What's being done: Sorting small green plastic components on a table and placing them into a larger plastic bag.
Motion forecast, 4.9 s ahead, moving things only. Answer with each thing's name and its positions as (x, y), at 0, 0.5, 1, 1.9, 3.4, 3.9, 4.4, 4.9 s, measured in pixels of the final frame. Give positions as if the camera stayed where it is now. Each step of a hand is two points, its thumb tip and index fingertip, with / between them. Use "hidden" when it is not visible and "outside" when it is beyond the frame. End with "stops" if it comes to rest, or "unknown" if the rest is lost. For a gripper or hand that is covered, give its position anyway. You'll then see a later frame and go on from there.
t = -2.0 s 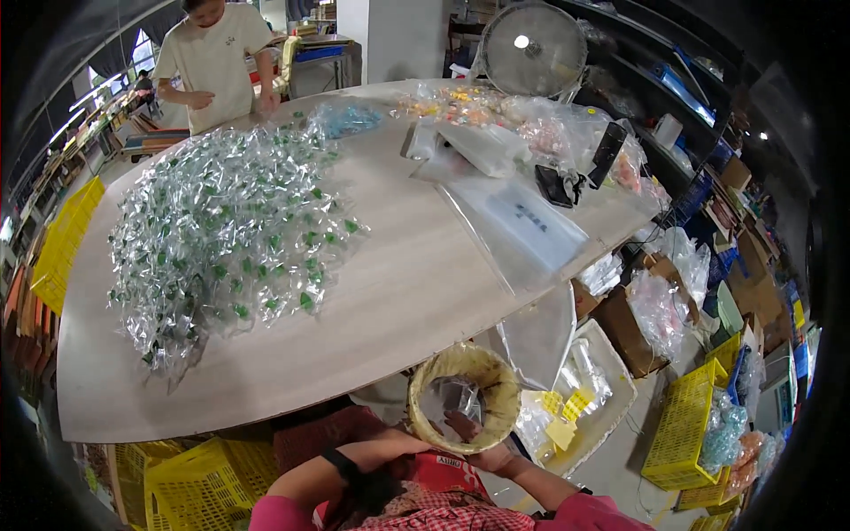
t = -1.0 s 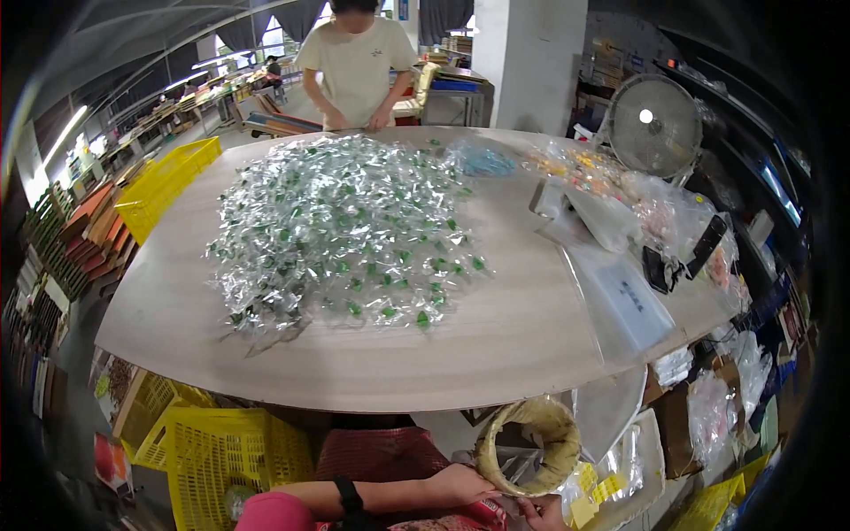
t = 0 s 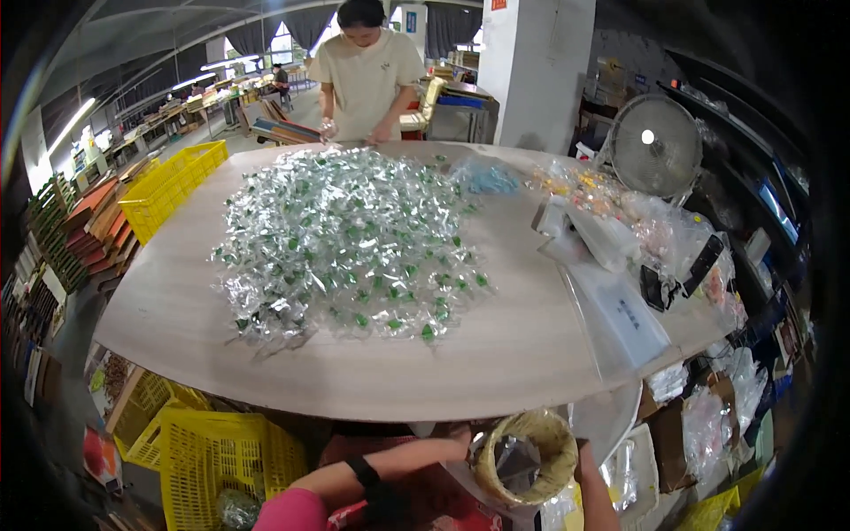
large clear plastic bag: (498, 485) (510, 473) (513, 469) hidden hidden (518, 462) stops
green component in clear wrapper: hidden hidden hidden hidden (507, 227) (534, 288) (573, 306) (571, 339)
left hand: (475, 445)/(483, 425) (473, 457)/(468, 450) (462, 478)/(470, 476) (342, 374)/(342, 358) (339, 380)/(346, 369) (339, 380)/(348, 363) (515, 424)/(525, 397) (474, 323)/(502, 300)
right hand: (558, 449)/(555, 447) (560, 464)/(560, 455) (567, 475)/(568, 466) (447, 205)/(454, 188) (505, 234)/(506, 226) (537, 295)/(533, 284) (579, 307)/(575, 300) (563, 345)/(568, 338)

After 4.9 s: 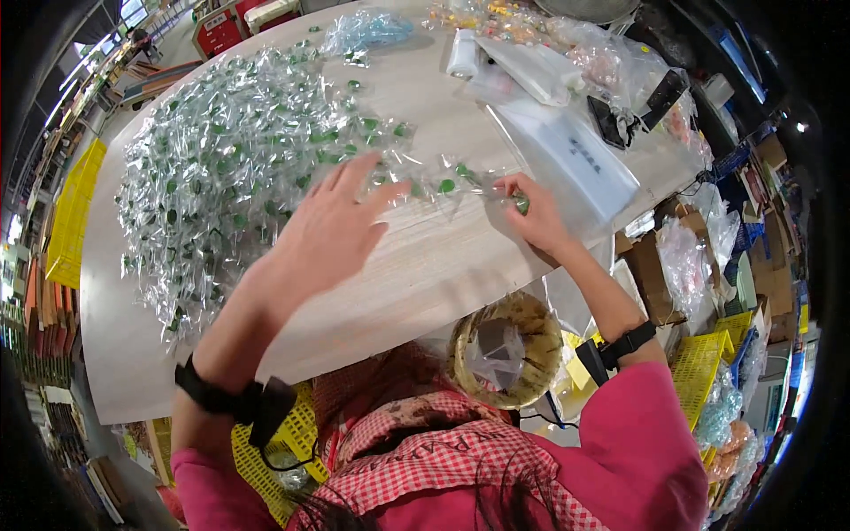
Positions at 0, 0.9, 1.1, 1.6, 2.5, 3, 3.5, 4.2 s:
green component in clear wrapper: (515, 196) (437, 192) (460, 202) (524, 331) hidden hidden hidden hidden
green component in clear wrapper: hidden (408, 214) (433, 221) (521, 335) hidden hidden hidden hidden
green component in clear wrapper: hidden (389, 234) (388, 231) (431, 228) (434, 192) (444, 270) hidden hidden
green component in clear wrapper: hidden hidden hidden (345, 303) (362, 290) (446, 271) hidden hidden
bunch of wrapped green components: hidden hidden hidden hidden hidden hidden (353, 238) (380, 251)
left hand: (380, 227)/(405, 186) (371, 267)/(385, 231) (373, 266)/(386, 232) (402, 236)/(416, 206) (359, 301)/(356, 267) (345, 251)/(349, 223) (370, 273)/(361, 226) (333, 277)/(320, 233)
right hand: (508, 204)/(512, 195) (426, 229)/(420, 206) (451, 233)/(440, 213) (529, 335)/(509, 317) (440, 194)/(430, 183) (443, 298)/(438, 284) (506, 304)/(498, 279) (485, 199)/(478, 193)

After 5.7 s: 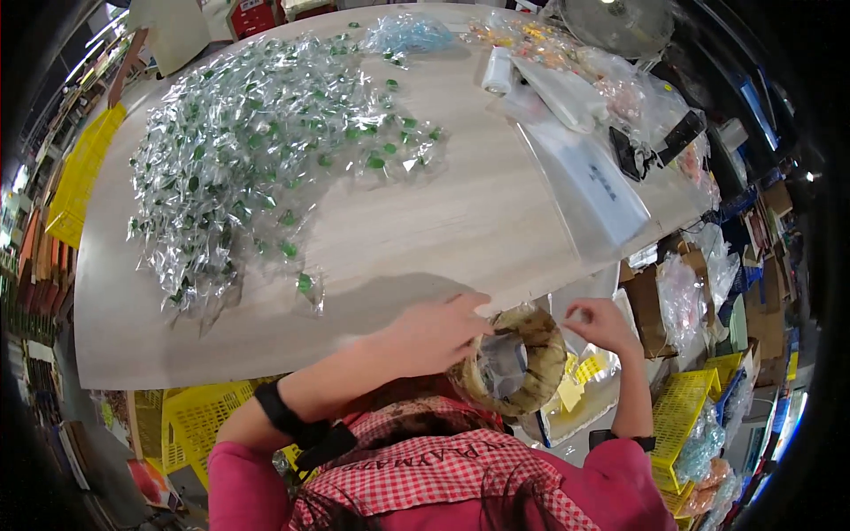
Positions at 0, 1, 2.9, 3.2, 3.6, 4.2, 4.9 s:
bunch of wrapped green components: hidden hidden (393, 245) (393, 245) (377, 250) (420, 261) hidden
green component in clear wrapper: hidden hidden (350, 290) (350, 290) (358, 279) (414, 264) hidden
left hand: (467, 358)/(483, 338) (402, 231)/(377, 174) (318, 282)/(314, 243) (340, 312)/(331, 266) (318, 296)/(320, 269) (328, 293)/(328, 253) (381, 268)/(370, 211)
right hand: (564, 334)/(568, 313) (393, 209)/(394, 170) (505, 360)/(503, 347) (408, 282)/(397, 223) (368, 297)/(349, 239) (410, 273)/(405, 253) (517, 340)/(503, 318)

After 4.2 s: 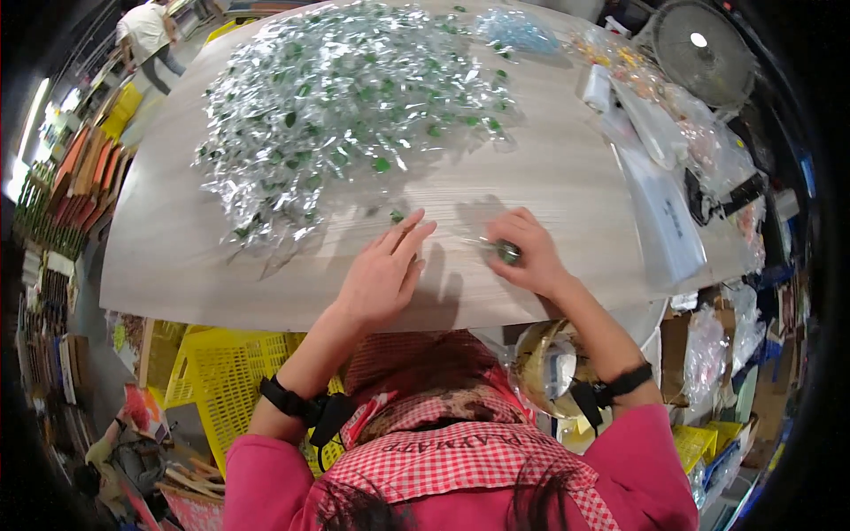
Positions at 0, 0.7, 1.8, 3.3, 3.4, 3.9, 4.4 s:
green component in clear wrapper: hidden hidden hidden (476, 216) (496, 223) stops
left hand: (414, 263)/(424, 223) (466, 250)/(469, 192) (411, 225)/(406, 197) (457, 264)/(467, 224) (461, 266)/(476, 225) (411, 236)/(411, 196) (412, 268)/(417, 223)
right hand: (495, 260)/(496, 241) (576, 347)/(565, 323) (589, 194)/(593, 186) (552, 308)/(555, 283) (543, 302)/(543, 285) (518, 259)/(525, 204) (540, 219)/(529, 185)

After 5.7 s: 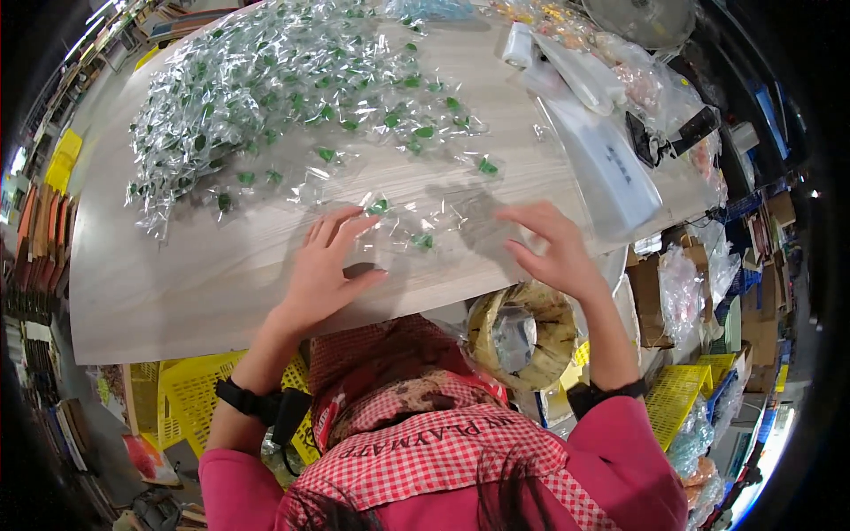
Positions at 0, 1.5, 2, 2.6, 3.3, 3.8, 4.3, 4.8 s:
small empty clear wrapper: hidden (486, 194) (539, 127) (536, 157) (386, 195) (330, 256) (337, 255) (333, 231)
small empty clear wrapper: hidden hidden hidden hidden hidden (185, 214) (213, 235) (237, 220)
left hand: (381, 276)/(375, 219) (474, 221)/(465, 218) (302, 217)/(316, 175) (336, 218)/(334, 207) (319, 215)/(307, 183) (201, 217)/(184, 198) (210, 248)/(206, 231) (223, 219)/(231, 206)
right hand: (507, 249)/(501, 230) (506, 193)/(505, 192) (532, 136)/(541, 130) (529, 159)/(542, 160) (357, 209)/(366, 210) (313, 267)/(317, 260) (315, 266)/(304, 249) (309, 240)/(301, 211)

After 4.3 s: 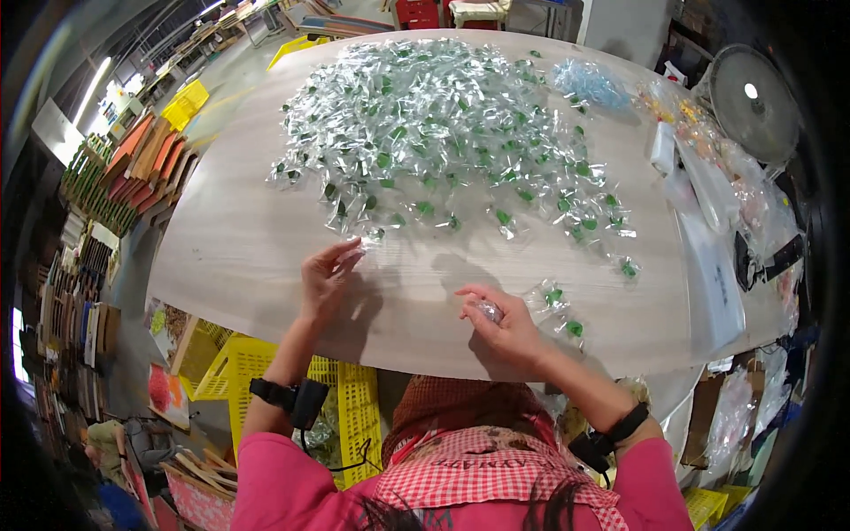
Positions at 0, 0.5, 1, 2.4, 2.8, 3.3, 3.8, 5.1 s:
small empty clear wrapper: (489, 311) (498, 291) (578, 313) hidden hidden hidden hidden hidden
small empty clear wrapper: (364, 247) (399, 245) (560, 319) hidden hidden hidden hidden hidden
bunch of wrapped green components: hidden hidden hidden (568, 227) (568, 227) (592, 265) (628, 413) hidden
bunch of wrapped green components: hidden hidden hidden (537, 279) (545, 284) (534, 292) (567, 289) (519, 274)
left hand: (357, 258)/(357, 240) (389, 239)/(395, 228) (553, 331)/(565, 301) (528, 315)/(538, 264) (539, 314)/(546, 285) (538, 311)/(545, 289) (531, 248)/(555, 218) (513, 303)/(522, 281)
right hand: (466, 314)/(460, 295) (476, 292)/(473, 262) (564, 303)/(559, 283) (630, 270)/(635, 236) (621, 258)/(624, 255) (580, 267)/(593, 258) (613, 415)/(624, 401) (527, 284)/(526, 252)

